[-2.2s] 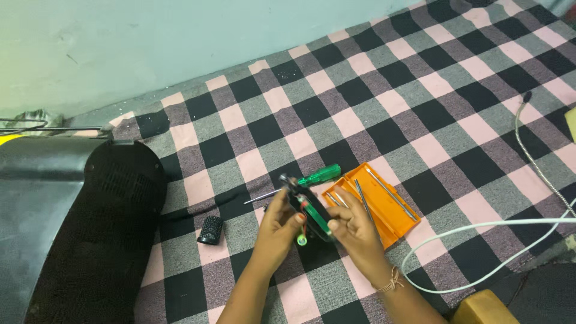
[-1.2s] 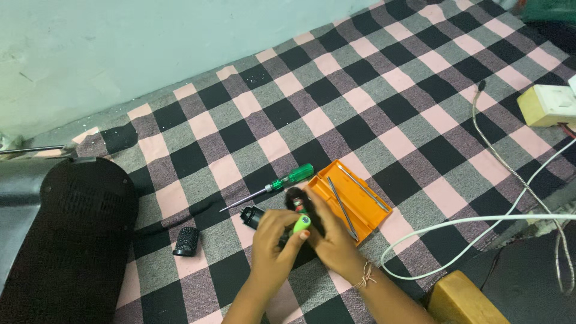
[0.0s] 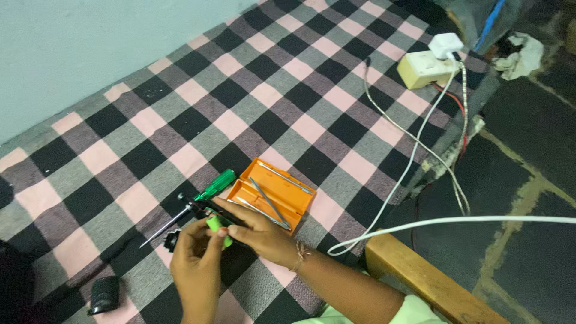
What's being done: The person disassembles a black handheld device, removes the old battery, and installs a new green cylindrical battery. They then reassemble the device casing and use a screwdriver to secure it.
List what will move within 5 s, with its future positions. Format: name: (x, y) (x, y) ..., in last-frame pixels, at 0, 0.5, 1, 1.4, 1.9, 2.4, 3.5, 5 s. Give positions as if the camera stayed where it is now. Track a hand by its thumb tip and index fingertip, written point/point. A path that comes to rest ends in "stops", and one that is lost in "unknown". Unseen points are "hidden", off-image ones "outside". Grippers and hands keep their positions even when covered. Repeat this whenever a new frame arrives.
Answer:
black device body with green circuit board: (214, 212) (219, 212) (230, 211) (233, 212) (237, 209) (238, 210) (228, 218) (222, 230)
left hand: (222, 230)/(212, 222) (208, 230)/(207, 219) (209, 229)/(210, 218) (223, 232)/(209, 214) (230, 236)/(213, 232) (216, 234)/(198, 210) (232, 242)/(208, 211) (210, 236)/(204, 225)
right hand: (229, 228)/(217, 201) (236, 222)/(220, 206) (242, 218)/(233, 189) (246, 212)/(237, 186) (244, 219)/(241, 187) (247, 219)/(243, 192) (240, 225)/(228, 201) (234, 238)/(226, 216)

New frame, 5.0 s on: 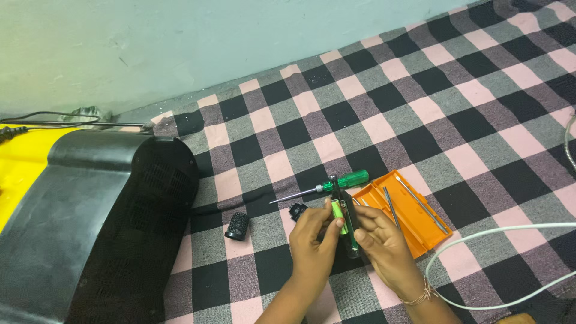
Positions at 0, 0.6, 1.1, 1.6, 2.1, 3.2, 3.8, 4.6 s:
black device body with green circuit board: (347, 220) (346, 219) (351, 214) (363, 211) (380, 204) (354, 212) (348, 214) (352, 219)
green cylindrical battery: (339, 217) (336, 216) (333, 216) (335, 220) (365, 235) (333, 218) (336, 221) (345, 225)
left hand: (341, 220)/(338, 208) (339, 219)/(332, 206) (337, 219)/(330, 195) (342, 226)/(337, 215) (361, 245)/(358, 232) (329, 215)/(331, 198) (339, 223)/(329, 205) (341, 224)/(333, 216)
right hand: (357, 231)/(352, 208) (358, 228)/(350, 207) (368, 218)/(356, 200) (380, 220)/(379, 197) (398, 214)/(382, 197) (363, 229)/(363, 201) (353, 238)/(353, 207) (349, 237)/(352, 206)

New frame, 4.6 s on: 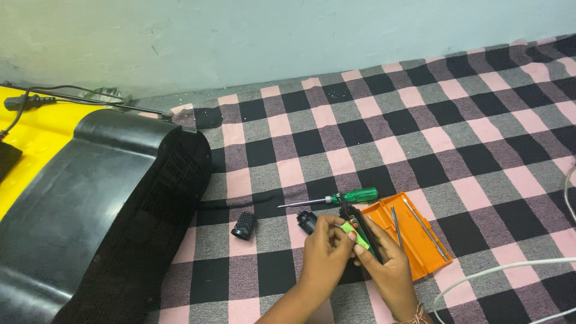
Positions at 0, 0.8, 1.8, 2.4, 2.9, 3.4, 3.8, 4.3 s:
black device body with green circuit board: (362, 231) (351, 223) (312, 233) (307, 234) (310, 236) stops
green cylindrical battery: (355, 236) (361, 231) (323, 221) (319, 225) (320, 226) (325, 231) stops
black casing half: (311, 224) (311, 224) (311, 224) (311, 224) (311, 224) (333, 244) (335, 240) (337, 241)
left hand: (352, 234)/(344, 225) (350, 230)/(350, 215) (315, 220)/(299, 206) (314, 228)/(291, 213) (317, 232)/(297, 211) (317, 236)/(301, 212) stops
right hand: (357, 248)/(362, 218) (365, 240)/(361, 226) (328, 229)/(321, 211) (328, 232)/(327, 223) (327, 235)/(325, 223) (340, 235)/(332, 222) (337, 265)/(325, 224) (337, 271)/(324, 228)

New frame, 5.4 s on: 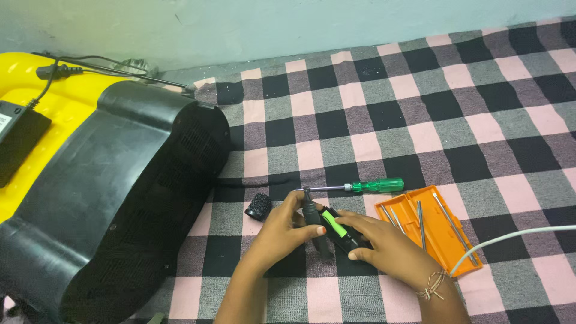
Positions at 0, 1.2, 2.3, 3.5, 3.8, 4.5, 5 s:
black device body with green circuit board: (316, 226) (317, 222) (323, 230) (323, 229) (321, 228) (317, 218) (316, 212)
green cylindrical battery: (334, 224) (338, 222) (342, 226) (340, 225) (339, 226) (335, 224) (342, 204)
black casing half: (342, 233) (344, 238) (344, 238) (344, 238) (344, 238) (333, 226) (342, 210)
left hand: (324, 232)/(311, 202) (324, 223)/(312, 198) (331, 235)/(316, 198) (331, 232)/(319, 202) (328, 230)/(317, 203) (308, 202)/(307, 190) (300, 199)/(299, 185)
right hand: (346, 260)/(334, 215) (337, 228)/(339, 212) (341, 227)/(339, 217) (339, 225)/(339, 219) (340, 225)/(339, 218) (337, 247)/(340, 210) (348, 229)/(357, 205)

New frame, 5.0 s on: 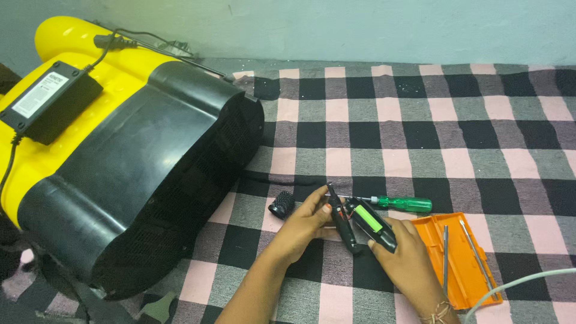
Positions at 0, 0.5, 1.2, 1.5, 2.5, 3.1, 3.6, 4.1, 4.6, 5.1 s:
black device body with green circuit board: (342, 221) (348, 221) (352, 222) (347, 222) (343, 218) (342, 216) (345, 230) (343, 232) (360, 247) (370, 258)
green cylindrical battery: (368, 218) (368, 206) hidden hidden hidden hidden hidden hidden hidden hidden
black casing half: (373, 224) (377, 213) (364, 211) (359, 213) (350, 215) (350, 214) (352, 224) (351, 226) (371, 237) (382, 249)
left hand: (329, 205)/(326, 191) (340, 212)/(342, 191) (342, 214)/(340, 193) (338, 214)/(337, 190) (339, 209)/(336, 193) (341, 215)/(338, 187) (336, 235)/(343, 203) (337, 237)/(341, 205) (369, 270)/(362, 222) (379, 273)/(379, 233)
right hand: (371, 244)/(383, 221) (379, 230)/(381, 203) (378, 227)/(375, 205) (371, 231)/(369, 206) (353, 239)/(361, 210) (355, 239)/(363, 206) (361, 249)/(369, 218) (362, 250)/(370, 219) (362, 254)/(377, 222) (371, 251)/(385, 231)

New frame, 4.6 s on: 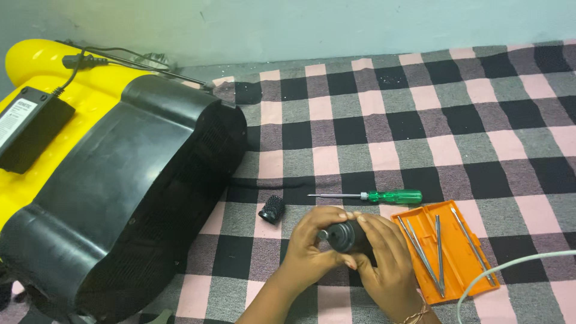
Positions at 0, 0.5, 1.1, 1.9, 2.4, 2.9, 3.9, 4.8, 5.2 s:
black device body with green circuit board: (347, 244) (357, 255) (342, 230) (341, 234) (342, 227) (340, 230) (343, 224) (338, 219) (336, 215)
black casing half: (351, 235) (361, 246) (347, 225) (347, 229) (348, 222) (345, 225) (349, 221) (341, 214) (337, 209)
silver screwdriver bit: (472, 246) (472, 246) (472, 246) (472, 246) (472, 246) (472, 246) (472, 246) (457, 239) (451, 236)
left hand: (356, 266)/(346, 219) (366, 269)/(363, 229) (329, 226)/(328, 195) (328, 238)/(333, 206) (318, 211)/(330, 193) (317, 218)/(328, 193) (323, 211)/(334, 190) (350, 234)/(339, 199) (344, 226)/(336, 196)
right hand: (350, 250)/(362, 217) (358, 248)/(370, 226) (347, 250)/(358, 215) (344, 249)/(362, 219) (350, 241)/(359, 216) (340, 244)/(357, 211) (343, 240)/(354, 209) (446, 210)/(443, 199) (438, 219)/(443, 211)

